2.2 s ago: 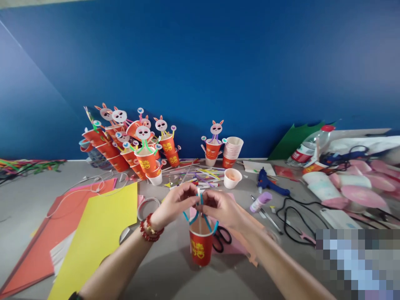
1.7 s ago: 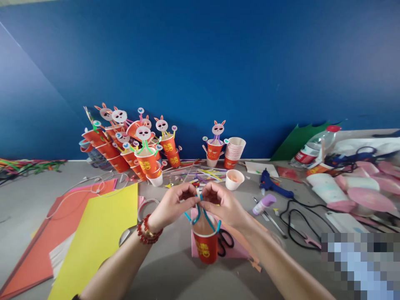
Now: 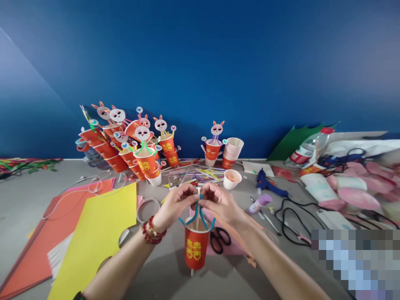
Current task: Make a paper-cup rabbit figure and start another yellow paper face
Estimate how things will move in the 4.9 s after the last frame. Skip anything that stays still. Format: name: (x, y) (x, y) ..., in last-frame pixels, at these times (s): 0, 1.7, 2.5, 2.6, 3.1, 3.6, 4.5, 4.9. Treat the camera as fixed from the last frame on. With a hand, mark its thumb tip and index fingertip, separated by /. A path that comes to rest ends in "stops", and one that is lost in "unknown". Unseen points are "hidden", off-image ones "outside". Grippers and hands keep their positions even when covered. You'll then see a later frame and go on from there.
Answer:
red paper cup with blue straws: (196, 244) (171, 229) (172, 222) (174, 219) (169, 210) stops
yellow paper rabbit face: hidden (219, 199) (218, 199) (218, 199) (211, 205) (207, 210) (213, 240) (181, 186)
purple and white glue stick: (259, 203) (259, 203) (259, 203) (259, 203) (259, 203) (259, 203) (210, 229) (201, 235)
left hand: (202, 195)/(197, 198) (180, 196)/(179, 192) (175, 190)/(176, 188) (175, 189)/(176, 184) (200, 222)/(207, 209) (202, 210)/(202, 216) (201, 230)/(200, 236) (175, 188)/(170, 203)
right hand: (198, 201)/(203, 197) (226, 206)/(220, 196) (227, 207)/(219, 195) (227, 206)/(219, 195) (218, 209)/(216, 200) (225, 226)/(216, 221) (202, 236)/(197, 228) (198, 238)/(203, 233)

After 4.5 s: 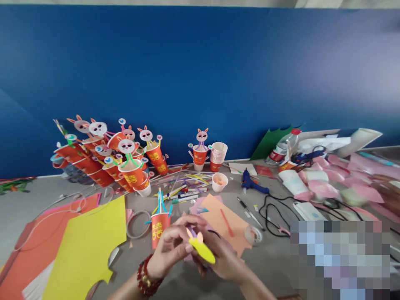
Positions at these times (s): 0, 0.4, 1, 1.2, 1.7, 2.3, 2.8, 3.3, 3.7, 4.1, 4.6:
yellow paper rabbit face: (202, 250) (169, 199) (190, 212) (192, 213) stops
purple and white glue stick: (201, 236) (194, 242) (221, 231) (211, 232) (210, 235) (220, 234) (210, 233) (215, 225) (215, 227) (210, 230) (227, 222)
left hand: (190, 242)/(190, 248) (163, 202)/(159, 217) (182, 216)/(183, 224) (184, 219)/(185, 226) (187, 225)/(190, 228) (184, 222)/(186, 230) (185, 224)/(188, 231) (186, 224)/(190, 231) (185, 222)/(189, 229) (186, 221)/(188, 231) (183, 216)/(186, 221)
right hand: (192, 247)/(188, 238) (190, 246)/(194, 240) (217, 230)/(215, 223) (209, 232)/(208, 230) (204, 237)/(207, 227) (213, 230)/(214, 227) (205, 231)/(206, 228) (208, 225)/(208, 223) (207, 226)/(208, 223) (205, 228)/(206, 224) (222, 218)/(224, 215)

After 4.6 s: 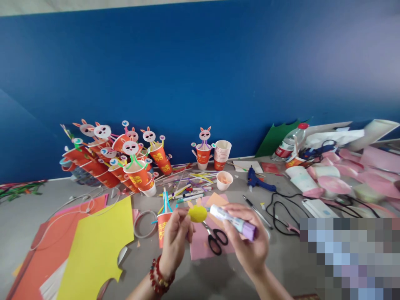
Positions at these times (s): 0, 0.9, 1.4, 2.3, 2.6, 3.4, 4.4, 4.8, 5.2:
yellow paper rabbit face: (198, 213) (174, 207) (188, 215) (203, 243) (202, 241) (206, 228) (198, 236) (199, 237) (191, 239)
purple and white glue stick: (233, 222) (201, 230) (206, 239) (242, 182) stops
white double-sided tape roll: (146, 224) (146, 224) (146, 224) (146, 224) (146, 224) (146, 224) (145, 223) (142, 229) (123, 224)
left hand: (188, 216)/(191, 221) (176, 210)/(174, 216) (185, 214)/(186, 223) (194, 238)/(193, 245) (193, 236)/(192, 243) (188, 240)/(190, 240) (144, 234)/(147, 235) (142, 232)/(143, 230) (122, 227)/(122, 221)
right hand: (227, 217)/(230, 215) (207, 232)/(205, 229) (209, 239)/(203, 226) (237, 186)/(241, 186) (239, 186)/(246, 181) (208, 229)/(214, 240) (207, 235)/(208, 244) (207, 235)/(207, 241) (191, 240)/(186, 228)

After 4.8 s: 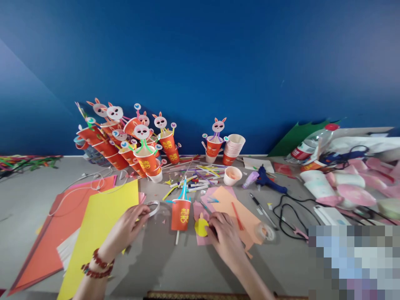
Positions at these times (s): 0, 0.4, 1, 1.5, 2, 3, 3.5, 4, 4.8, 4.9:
white double-sided tape roll: (148, 211) (131, 205) (190, 231) (204, 228) (204, 219) (208, 210) (225, 201) (217, 208) (204, 237) (201, 239)
left hand: (148, 214)/(149, 213) (130, 207)/(130, 201) (186, 235)/(189, 217) (189, 231)/(197, 238) (186, 217)/(193, 220) (180, 217)/(181, 229) unknown
right hand: (210, 226)/(210, 231) (195, 229)/(190, 216) (202, 233)/(197, 221) (219, 223)/(212, 221) (215, 219)/(206, 229) (213, 223)/(205, 224) (234, 211)/(225, 217) (228, 212)/(219, 224) (216, 237)/(211, 237) (214, 239)/(210, 246)

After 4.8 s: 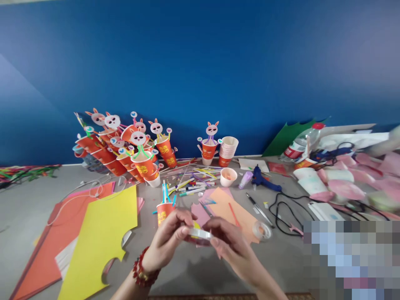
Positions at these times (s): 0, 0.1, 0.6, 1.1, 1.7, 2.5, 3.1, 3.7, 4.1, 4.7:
white double-sided tape roll: (199, 236) (196, 238) (197, 212) (192, 209) (190, 209) (159, 204) (138, 215) stops
left hand: (186, 225)/(191, 225) (185, 220)/(189, 215) (196, 228)/(203, 226) (197, 228)/(204, 222) (193, 226)/(202, 221) (155, 216)/(157, 207) (146, 221)/(147, 211) (179, 240)/(184, 233) (194, 223)/(195, 229) (196, 224)/(198, 226)
right hand: (210, 235)/(206, 236) (208, 238)/(205, 246) (208, 230)/(205, 225) (205, 222)/(205, 223) (207, 221)/(206, 226) (227, 219)/(225, 223) (199, 237)/(196, 208) (199, 233)/(207, 203) (206, 229)/(213, 203) (208, 225)/(207, 229)

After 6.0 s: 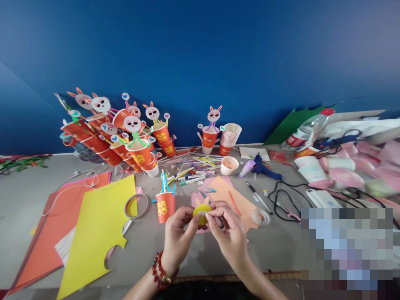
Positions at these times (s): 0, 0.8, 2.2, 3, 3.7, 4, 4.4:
yellow paper rabbit face: (202, 214) (202, 216) (204, 217) (203, 219) (210, 219) (211, 218) (208, 222)
left hand: (200, 214)/(200, 218) (199, 216)/(200, 220) (198, 217)/(199, 220) (194, 213)/(196, 217) (114, 208)/(121, 215) (94, 215)/(81, 217) (161, 214)/(164, 203)
right hand: (210, 214)/(210, 220) (209, 215)/(209, 219) (210, 215)/(213, 226) (211, 217)/(212, 226) (223, 225)/(212, 219) (222, 222)/(216, 215) (219, 225)/(215, 218)

